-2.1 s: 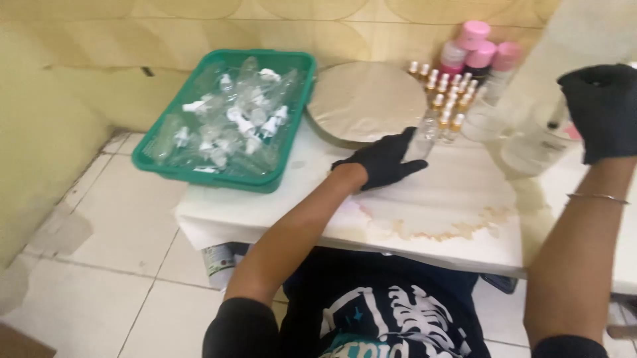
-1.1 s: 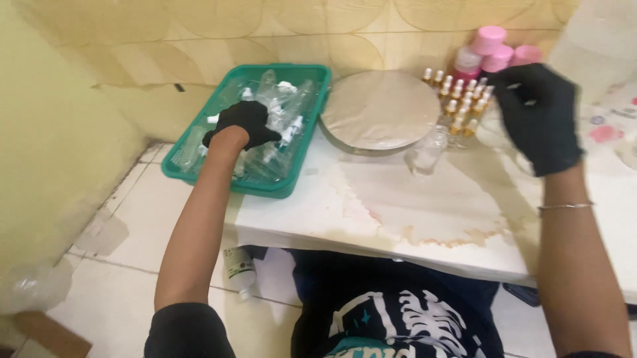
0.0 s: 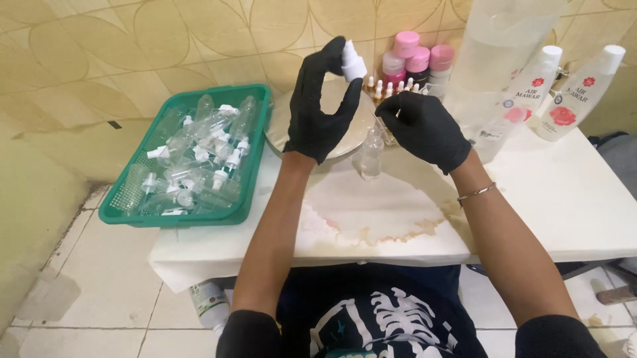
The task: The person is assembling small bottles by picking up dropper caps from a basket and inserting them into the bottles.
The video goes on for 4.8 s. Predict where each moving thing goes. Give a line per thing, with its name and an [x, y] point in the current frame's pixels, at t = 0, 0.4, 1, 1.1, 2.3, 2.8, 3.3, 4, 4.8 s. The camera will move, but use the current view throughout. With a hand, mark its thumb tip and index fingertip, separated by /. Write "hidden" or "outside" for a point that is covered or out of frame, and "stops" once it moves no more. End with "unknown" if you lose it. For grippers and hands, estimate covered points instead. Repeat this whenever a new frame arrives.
white spray pump cap: [352, 64] [336, 78] [342, 84] [355, 91] [373, 125] stops
left hand: [354, 78]/[340, 45] [342, 91]/[328, 71] [346, 97]/[332, 74] [358, 105]/[347, 95] [373, 129]/[380, 103] [383, 134]/[378, 102] [381, 134]/[377, 106] [377, 122]/[366, 93] [367, 137]/[374, 106]
right hand: [385, 112]/[381, 115] [383, 115]/[377, 118] [382, 121]/[378, 128] [383, 121]/[377, 126] [388, 105]/[380, 103] [393, 137]/[380, 133] [374, 160]/[377, 152] stops

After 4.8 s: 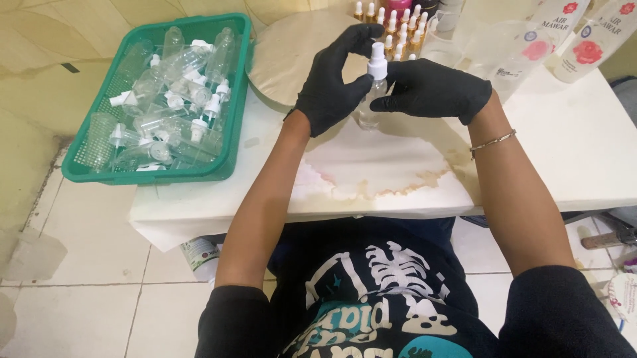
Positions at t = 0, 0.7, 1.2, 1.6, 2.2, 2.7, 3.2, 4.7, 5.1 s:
left hand: [368, 76]/[379, 33] [389, 72]/[388, 36] [376, 69]/[390, 42] [375, 72]/[390, 45] [388, 72]/[383, 33] [388, 79]/[388, 39] [389, 74]/[384, 30] [386, 80]/[384, 32] [383, 77]/[390, 38]
right hand: [375, 106]/[375, 94] [379, 107]/[383, 100] [377, 106]/[383, 101] [376, 106]/[378, 102] [378, 110]/[372, 97] [376, 106]/[377, 105] [373, 106]/[376, 105] [370, 116]/[371, 113] [364, 121]/[373, 117]

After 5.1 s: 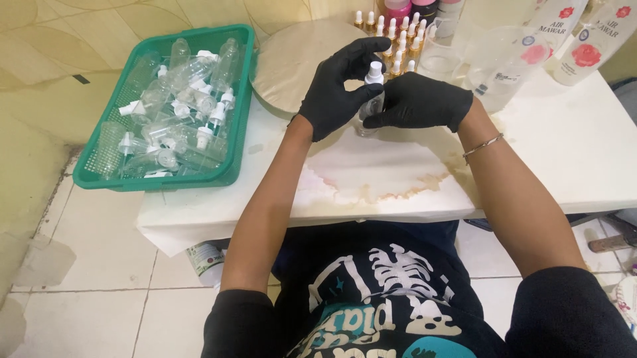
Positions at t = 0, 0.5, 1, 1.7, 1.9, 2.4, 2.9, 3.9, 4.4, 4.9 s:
small clear plastic bottle: [371, 110] [358, 97] [370, 80] [367, 66] [369, 70] [370, 70] [371, 71] [374, 107] [377, 112] [379, 112]
white spray pump cap: [374, 75] [349, 63] [361, 51] [361, 33] [363, 38] [363, 47] [365, 51] [366, 64] [376, 77] [374, 78]
left hand: [382, 85]/[387, 46] [356, 73]/[359, 20] [357, 56]/[359, 27] [358, 51]/[368, 56] [356, 53]/[369, 51] [281, 23]/[328, 9] [279, 22]/[329, 7] [362, 54]/[350, 69] [369, 68]/[374, 60] [260, 37]/[260, 40]
right hand: [364, 127]/[374, 123] [351, 114]/[350, 87] [367, 93]/[361, 25] [358, 75]/[344, 33] [372, 84]/[345, 39] [354, 78]/[352, 39] [361, 76]/[354, 53] [361, 83]/[357, 84] [364, 86]/[352, 91] [361, 101]/[364, 111]

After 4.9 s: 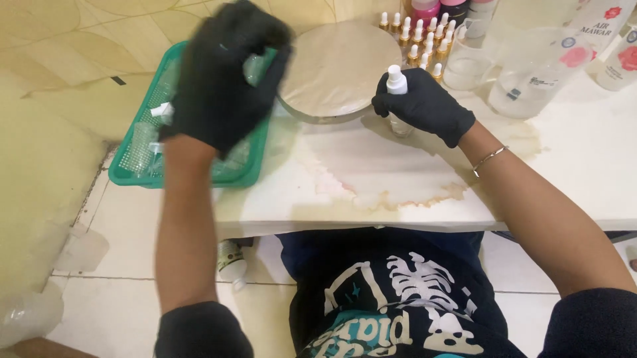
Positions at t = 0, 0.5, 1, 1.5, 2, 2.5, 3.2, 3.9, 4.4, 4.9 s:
small clear plastic bottle: [400, 114] [401, 114] [399, 114] [400, 114] [401, 116] [398, 120] [390, 124] stops
white spray pump cap: [396, 81] [398, 80] [396, 80] [398, 80] [399, 82] [401, 82] [394, 93] stops
left hand: [282, 42]/[282, 46] [205, 107]/[232, 103] [219, 118]/[224, 129] [238, 93]/[251, 78] [245, 102]/[249, 88] [371, 42]/[380, 36] [392, 71]/[407, 65] [389, 73]/[393, 29] [390, 77]/[413, 55] [381, 73]/[397, 73]
right hand: [382, 104]/[384, 114] [380, 103]/[385, 114] [378, 103]/[382, 114] [380, 102]/[383, 114] [370, 108]/[370, 109] [377, 108]/[369, 111] [391, 76]/[373, 105] [390, 69]/[367, 60] [397, 70]/[367, 70] [389, 74]/[357, 59]

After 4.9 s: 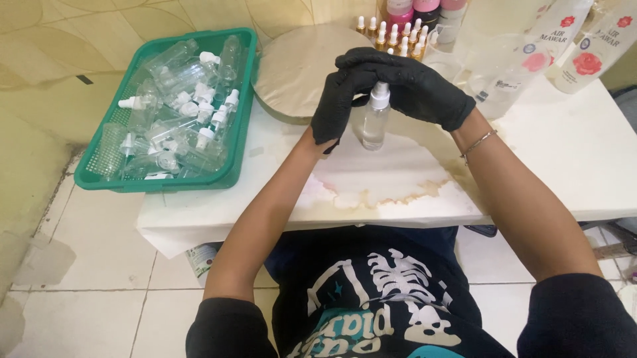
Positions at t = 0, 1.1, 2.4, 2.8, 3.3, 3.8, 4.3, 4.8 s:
left hand: [366, 72]/[381, 73] [383, 83]/[388, 72] [380, 81]/[392, 75] [370, 76]/[382, 71] [370, 77]/[380, 73] [373, 80]/[384, 70] [379, 81]/[393, 66] [375, 82]/[390, 71]
right hand: [376, 72]/[342, 58] [374, 110]/[351, 71] [383, 82]/[353, 65] [362, 124]/[345, 70] [361, 123]/[344, 72] [378, 77]/[348, 71] [383, 72]/[355, 68] [375, 75]/[346, 69]

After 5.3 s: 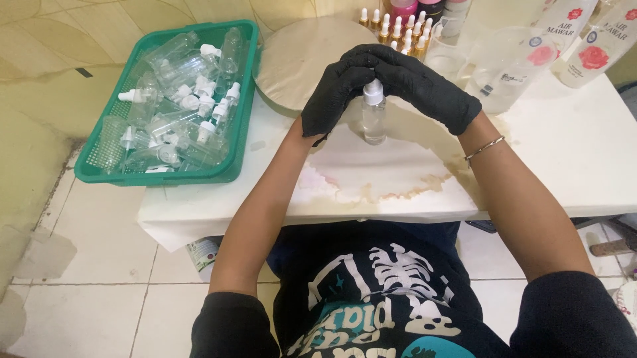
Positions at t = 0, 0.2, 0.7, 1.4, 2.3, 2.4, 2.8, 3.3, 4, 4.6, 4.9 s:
small clear plastic bottle: [373, 121] [373, 121] [373, 121] [373, 121] [376, 121] [374, 120] [375, 117] [378, 119] [381, 103] [366, 78] [364, 80]
white spray pump cap: [373, 92] [373, 92] [373, 92] [373, 92] [378, 85] [374, 85] [374, 81] [380, 92] [377, 62] [354, 32] [356, 37]
clear plastic overcap: [373, 84] [372, 82] [380, 81] [375, 79] [379, 75] [373, 75] [372, 70] [381, 83] [375, 50] [348, 19] [353, 23]
left hand: [372, 74]/[389, 71] [367, 74]/[383, 74] [379, 72]/[394, 68] [370, 64]/[389, 58] [377, 63]/[385, 60] [373, 61]/[382, 61] [370, 59]/[374, 60] [384, 74]/[397, 77] [388, 81]/[389, 56] [374, 65]/[373, 45] [371, 87]/[373, 53]
right hand: [376, 68]/[351, 56] [376, 70]/[350, 57] [376, 71]/[349, 61] [375, 67]/[350, 59] [363, 113]/[358, 33] [365, 122]/[361, 36] [369, 121]/[363, 77] [366, 134]/[368, 132] [374, 106]/[373, 107] [358, 103]/[362, 94] [357, 103]/[362, 98]

